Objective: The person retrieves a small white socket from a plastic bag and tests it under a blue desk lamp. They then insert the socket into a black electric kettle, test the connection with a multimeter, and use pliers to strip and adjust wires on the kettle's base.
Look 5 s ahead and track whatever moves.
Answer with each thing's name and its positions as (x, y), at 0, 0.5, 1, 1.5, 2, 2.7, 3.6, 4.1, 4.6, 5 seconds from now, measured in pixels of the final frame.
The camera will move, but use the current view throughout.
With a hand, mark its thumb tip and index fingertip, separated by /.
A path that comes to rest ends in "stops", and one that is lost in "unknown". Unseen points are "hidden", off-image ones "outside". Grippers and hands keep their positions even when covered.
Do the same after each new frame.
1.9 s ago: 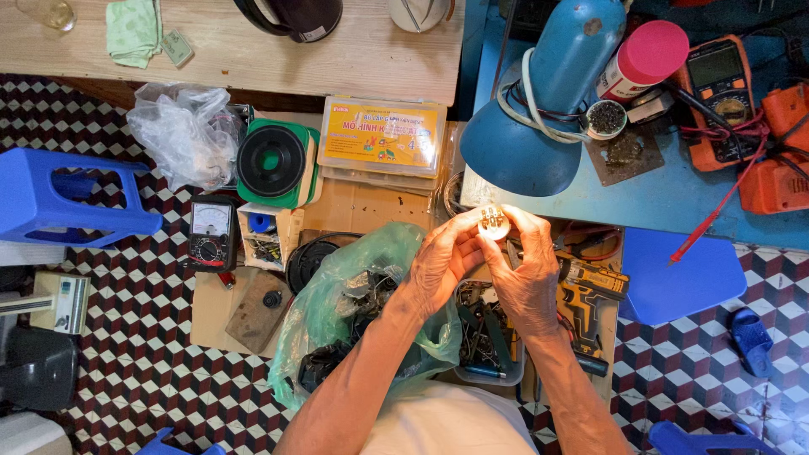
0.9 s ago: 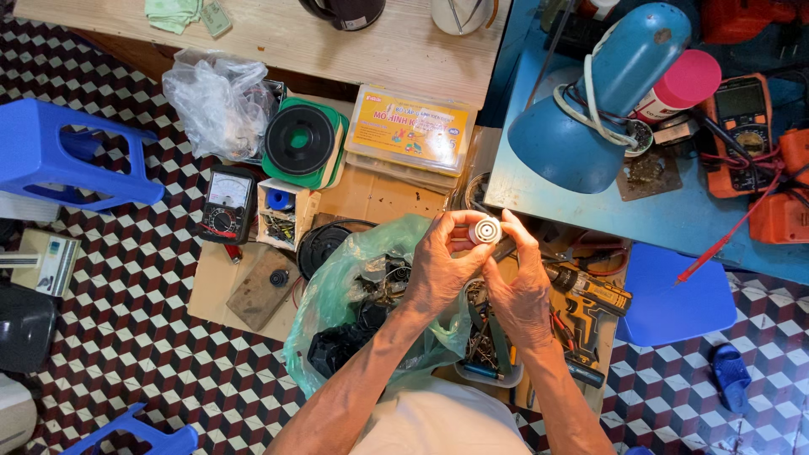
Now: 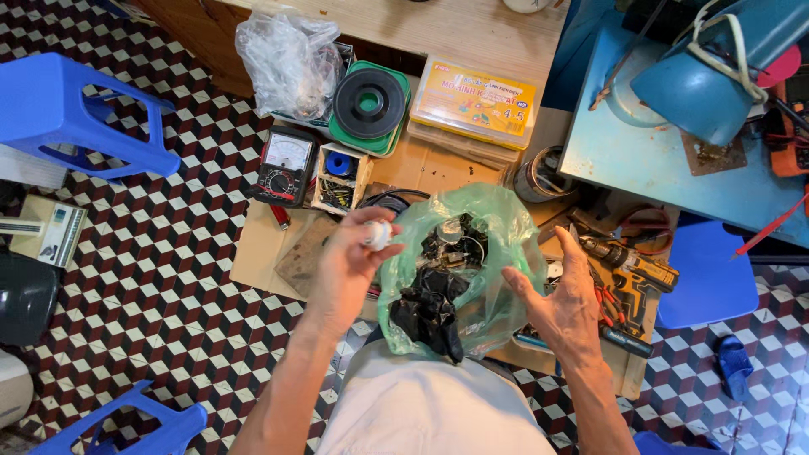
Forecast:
small round white socket: (375, 235) (426, 222) (480, 208) (477, 232) (374, 264) hidden hidden hidden hidden hidden
green plastic bag of parts: (458, 272) (457, 262) (456, 280) (456, 280) (467, 262) (473, 264) (444, 277) (450, 274) (452, 271) (457, 271)
small clear plastic bag: hidden hidden hidden hidden hidden (437, 258) (436, 251) (438, 248) (436, 273) (432, 298)
crumpled black plastic bag: (427, 310) (427, 310) (427, 310) (427, 310) (427, 310) (432, 289) (420, 326) (434, 321) stops
left hand: (362, 237)/(375, 224) (415, 308)/(400, 236) (487, 226)/(495, 193) (479, 249)/(483, 202) (388, 274)/(397, 220) (373, 253)/(377, 250) (405, 244)/(431, 222) (447, 219)/(442, 221) (412, 233)/(410, 228) (442, 282)/(455, 238)
right hand: (512, 276)/(563, 234) (531, 270)/(532, 254) (510, 288)/(580, 262) (489, 311)/(498, 301) (551, 270)/(562, 255) (452, 278)/(451, 266) (429, 329)/(415, 305) (445, 272)/(467, 238) (472, 300)/(471, 304) (489, 270)/(487, 250)

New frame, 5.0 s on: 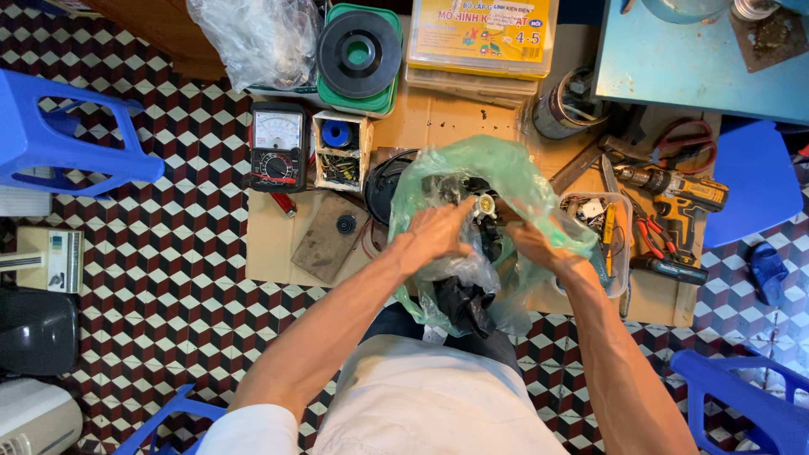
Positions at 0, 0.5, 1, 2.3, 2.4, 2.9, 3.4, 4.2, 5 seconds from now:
small round white socket: hidden hidden hidden (466, 258) (478, 249) (600, 170) (605, 139) (612, 99) (630, 95)
small round white socket: hidden hidden hidden (516, 234) (529, 233) (682, 146) (698, 84) (680, 79) (672, 86)
green plastic bag of parts: (478, 230) (481, 223) (475, 212) stops
small clear plastic bag: (458, 263) (443, 228) (432, 227) (442, 211) stops
left hand: (466, 245)/(472, 196) (409, 215)/(418, 207) (403, 202)/(410, 195) (514, 252)/(508, 219) (528, 245)/(523, 216) (657, 161)/(653, 132) (668, 85)/(660, 89) (652, 84)/(644, 88) (671, 89)/(659, 65)
right hand: (513, 224)/(508, 202) (501, 208)/(487, 189) (470, 189)/(469, 177) (539, 239)/(513, 233) (556, 240)/(527, 228) (667, 164)/(705, 128) (689, 95)/(724, 57) (676, 88)/(698, 58) (695, 78)/(662, 81)

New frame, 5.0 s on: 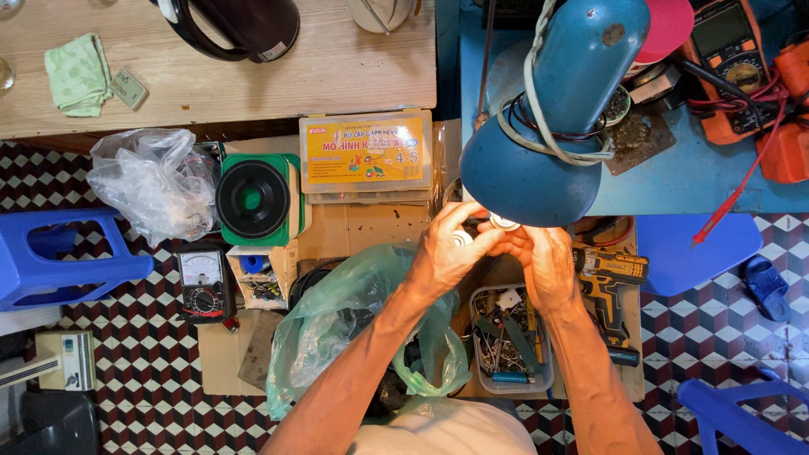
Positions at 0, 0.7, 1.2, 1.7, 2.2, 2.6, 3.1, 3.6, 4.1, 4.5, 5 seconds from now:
small round white socket: (461, 238) (460, 236) (467, 234) (472, 221) (474, 222) stops
left hand: (497, 230)/(488, 203) (499, 228)/(486, 202) (460, 211)/(477, 208) (473, 236)/(473, 200) (476, 234)/(476, 203) (493, 233)/(484, 204) (500, 230)/(481, 209) (500, 236)/(473, 210) stops
right hand: (525, 212)/(502, 210) (516, 215)/(495, 209) (528, 212)/(503, 204) (535, 211)/(516, 201) (534, 214)/(512, 205) (545, 207)/(525, 191) (544, 209)/(528, 189) (546, 210)/(530, 191) (545, 214)/(527, 193) (540, 214)/(524, 196) (529, 216)/(514, 203)

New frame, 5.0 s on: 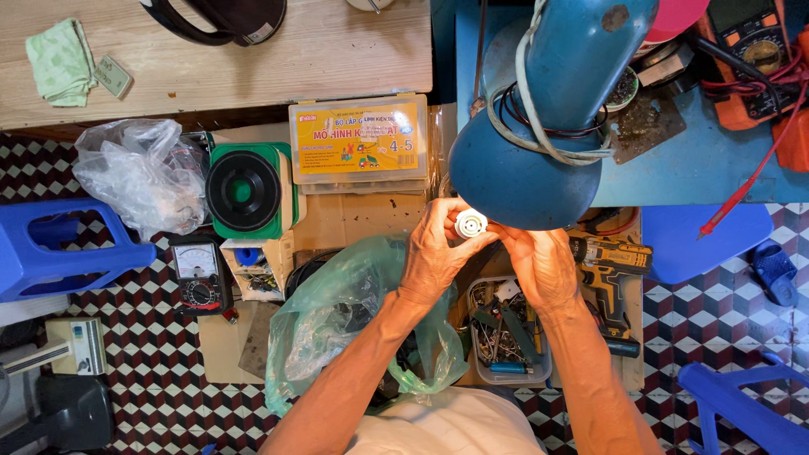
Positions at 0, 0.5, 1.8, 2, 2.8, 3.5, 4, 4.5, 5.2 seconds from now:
small round white socket: (470, 224) (469, 223) (466, 223) (467, 223) (467, 224) (302, 235) (250, 351) (239, 425) hidden
small round white socket: hidden hidden (494, 219) (494, 221) (493, 222) (412, 367) (317, 354) stops
left hand: (493, 236)/(466, 205) (490, 236)/(464, 206) (490, 235)/(466, 207) (489, 235)/(465, 207) (491, 237)/(467, 207) (325, 241)/(296, 216) (259, 353)/(249, 330) outside/(220, 417) (259, 358)/(260, 341)
right hand: (525, 211)/(510, 197) (524, 209)/(507, 195) (520, 211)/(505, 197) (520, 211)/(505, 196) (516, 215)/(503, 203) (432, 360)/(416, 354) (338, 384)/(347, 356) (262, 417)/(262, 386) (401, 368)/(441, 338)

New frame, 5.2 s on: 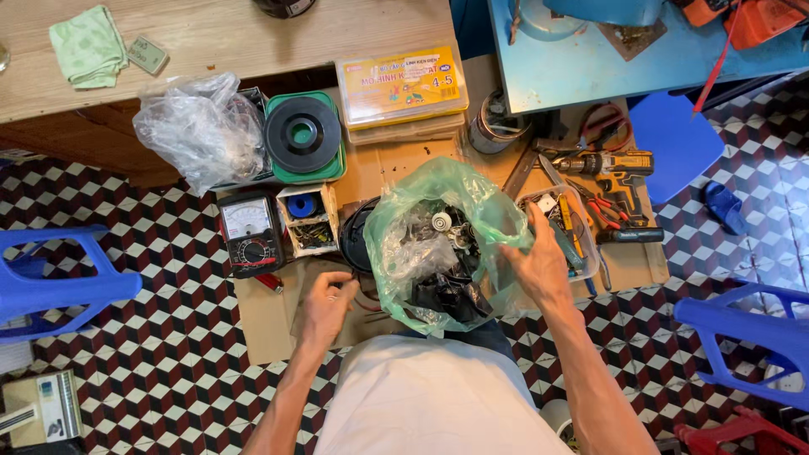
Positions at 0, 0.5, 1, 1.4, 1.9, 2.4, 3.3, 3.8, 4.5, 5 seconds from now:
small round white socket: hidden hidden hidden hidden hidden outside outside outside outside (456, 411)
green plastic bag of parts: (442, 250) (438, 229) (435, 247) (515, 366) outside outside outside outside hidden hidden
crumpled black plastic bag: (447, 296) (467, 305) (489, 315) outside outside outside hidden hidden hidden hidden
left hand: (353, 284)/(345, 276) (441, 275)/(445, 264) (471, 273)/(484, 277) outside/(642, 416) outside outside outside outside outside (452, 426)/(465, 393)
right hand: (506, 233)/(534, 199) (441, 295)/(432, 264) (528, 293)/(506, 279) (596, 429)/(582, 405) outside outside outside outside outside (484, 411)/(467, 384)

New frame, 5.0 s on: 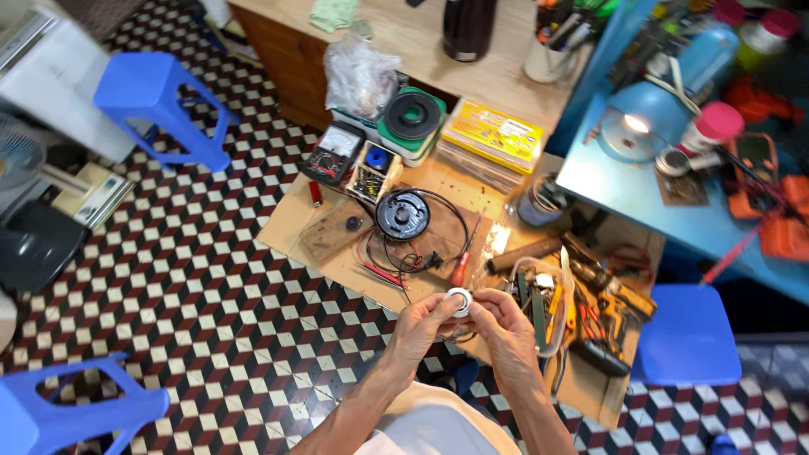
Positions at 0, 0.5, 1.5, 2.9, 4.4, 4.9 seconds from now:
small round white socket: (458, 302) (385, 210) (341, 169) hidden (524, 188) (523, 186)
black electric kettle: (468, 25) (468, 25) outside (553, 183) (596, 274) (590, 272)
left hand: (455, 301)/(465, 304) (381, 206)/(387, 206) (331, 159)/(340, 165) (458, 159)/(468, 161) (516, 182)/(522, 185) (517, 185)/(527, 183)
right hand: (476, 307)/(472, 295) (467, 176)/(462, 200) (467, 2)/(471, 4) (568, 228)/(571, 205) (633, 339)/(609, 357) (629, 335)/(606, 351)

